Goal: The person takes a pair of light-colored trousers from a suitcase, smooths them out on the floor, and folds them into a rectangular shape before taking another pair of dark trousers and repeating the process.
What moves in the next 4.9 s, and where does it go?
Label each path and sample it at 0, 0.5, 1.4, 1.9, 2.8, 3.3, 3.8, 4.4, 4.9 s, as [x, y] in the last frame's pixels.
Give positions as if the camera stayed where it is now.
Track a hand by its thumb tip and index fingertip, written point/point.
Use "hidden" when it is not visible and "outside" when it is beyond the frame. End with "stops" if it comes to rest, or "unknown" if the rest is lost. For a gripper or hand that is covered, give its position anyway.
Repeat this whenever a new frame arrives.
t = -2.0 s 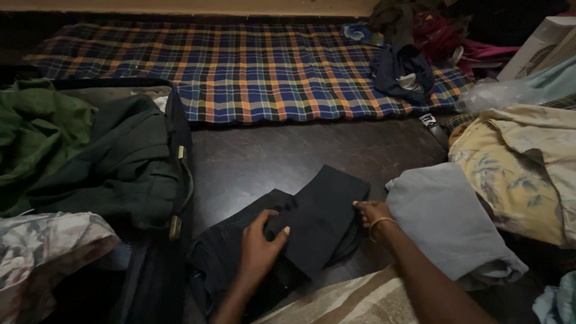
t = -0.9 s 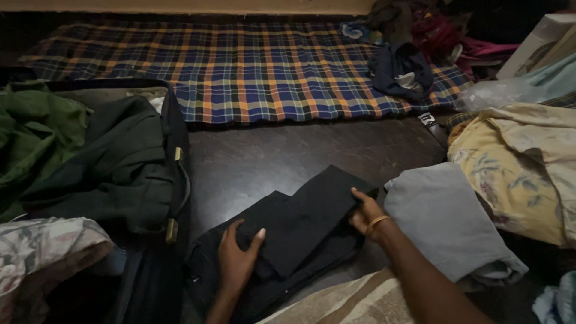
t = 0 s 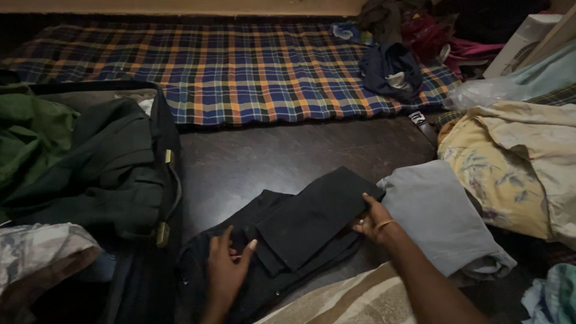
black trousers: [279, 236] [275, 236] [278, 233] [275, 231] [279, 230] [276, 235] [255, 244] [257, 247] [261, 247]
left hand: [253, 243]/[231, 225] [261, 236]/[233, 242] [269, 238]/[232, 224] [267, 240]/[231, 224] [258, 242]/[246, 230] [256, 242]/[246, 232] [253, 243]/[241, 231] [248, 238]/[248, 236] [245, 239]/[240, 256]
right hand: [363, 193]/[350, 202] [342, 199]/[333, 206] [347, 203]/[351, 223] [353, 201]/[361, 212] [344, 197]/[351, 178] [323, 191]/[325, 190] [292, 229]/[290, 211] [298, 216]/[295, 209] [304, 226]/[314, 196]

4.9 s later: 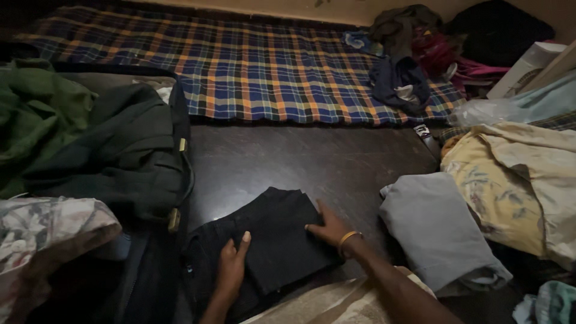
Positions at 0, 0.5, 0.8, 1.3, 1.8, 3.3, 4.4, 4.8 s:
black trousers: [263, 245] [265, 244] [269, 242] [269, 240] [267, 242] [273, 229] [263, 232] [261, 234]
left hand: [248, 235]/[242, 252] [248, 230]/[246, 246] [260, 229]/[239, 226] [262, 230]/[243, 230] [245, 233]/[228, 236] [263, 226]/[258, 200] [232, 231]/[221, 205] [262, 243]/[257, 216]
right hand: [308, 228]/[319, 199] [306, 230]/[319, 218] [311, 225]/[332, 212] [315, 216]/[333, 207] [319, 214]/[323, 221] [314, 216]/[313, 192] [301, 220]/[313, 194] [269, 246]/[266, 214]

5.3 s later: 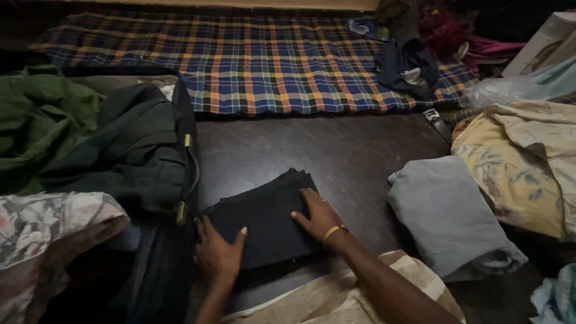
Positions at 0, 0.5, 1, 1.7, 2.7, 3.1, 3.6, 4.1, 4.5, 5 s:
black trousers: [267, 225] [275, 228] [279, 218] [283, 193] [281, 215] stops
left hand: [244, 230]/[201, 215] [239, 238]/[219, 236] [238, 233]/[229, 224] [227, 210]/[225, 194] [231, 224]/[217, 205] [237, 226]/[229, 196] [279, 223]/[265, 200] [276, 221]/[249, 198] [272, 221]/[247, 197] [270, 221]/[247, 199]
right hand: [293, 213]/[304, 187] [320, 211]/[325, 210] [327, 205]/[332, 192] [336, 189]/[333, 185] [331, 202]/[323, 190] [327, 205]/[328, 179] [287, 217]/[291, 192] [290, 207]/[296, 181] [299, 209]/[313, 183] [317, 201]/[333, 207]

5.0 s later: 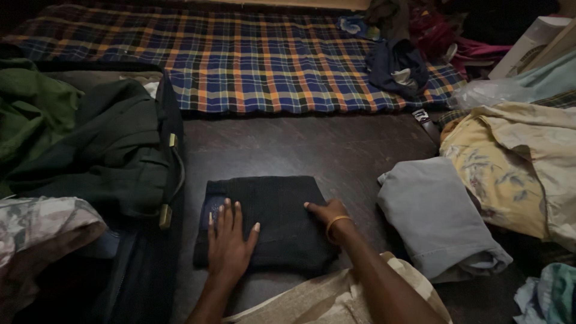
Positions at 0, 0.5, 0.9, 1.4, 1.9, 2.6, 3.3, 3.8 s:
black trousers: [265, 222] [267, 222] [268, 224] [275, 230] [261, 207] [264, 206] stops
left hand: [257, 225]/[234, 202] [225, 220]/[195, 210] [227, 222]/[199, 219] [234, 225]/[221, 237] [233, 228]/[227, 244] [218, 225]/[201, 230] [231, 233]/[221, 247] [236, 237]/[226, 240]
right hand: [306, 205]/[322, 211] [312, 204]/[316, 208] [317, 203]/[321, 203] [321, 205]/[328, 193] [310, 197]/[319, 189] [293, 218]/[315, 186] [305, 208]/[306, 191] [302, 206]/[315, 214]

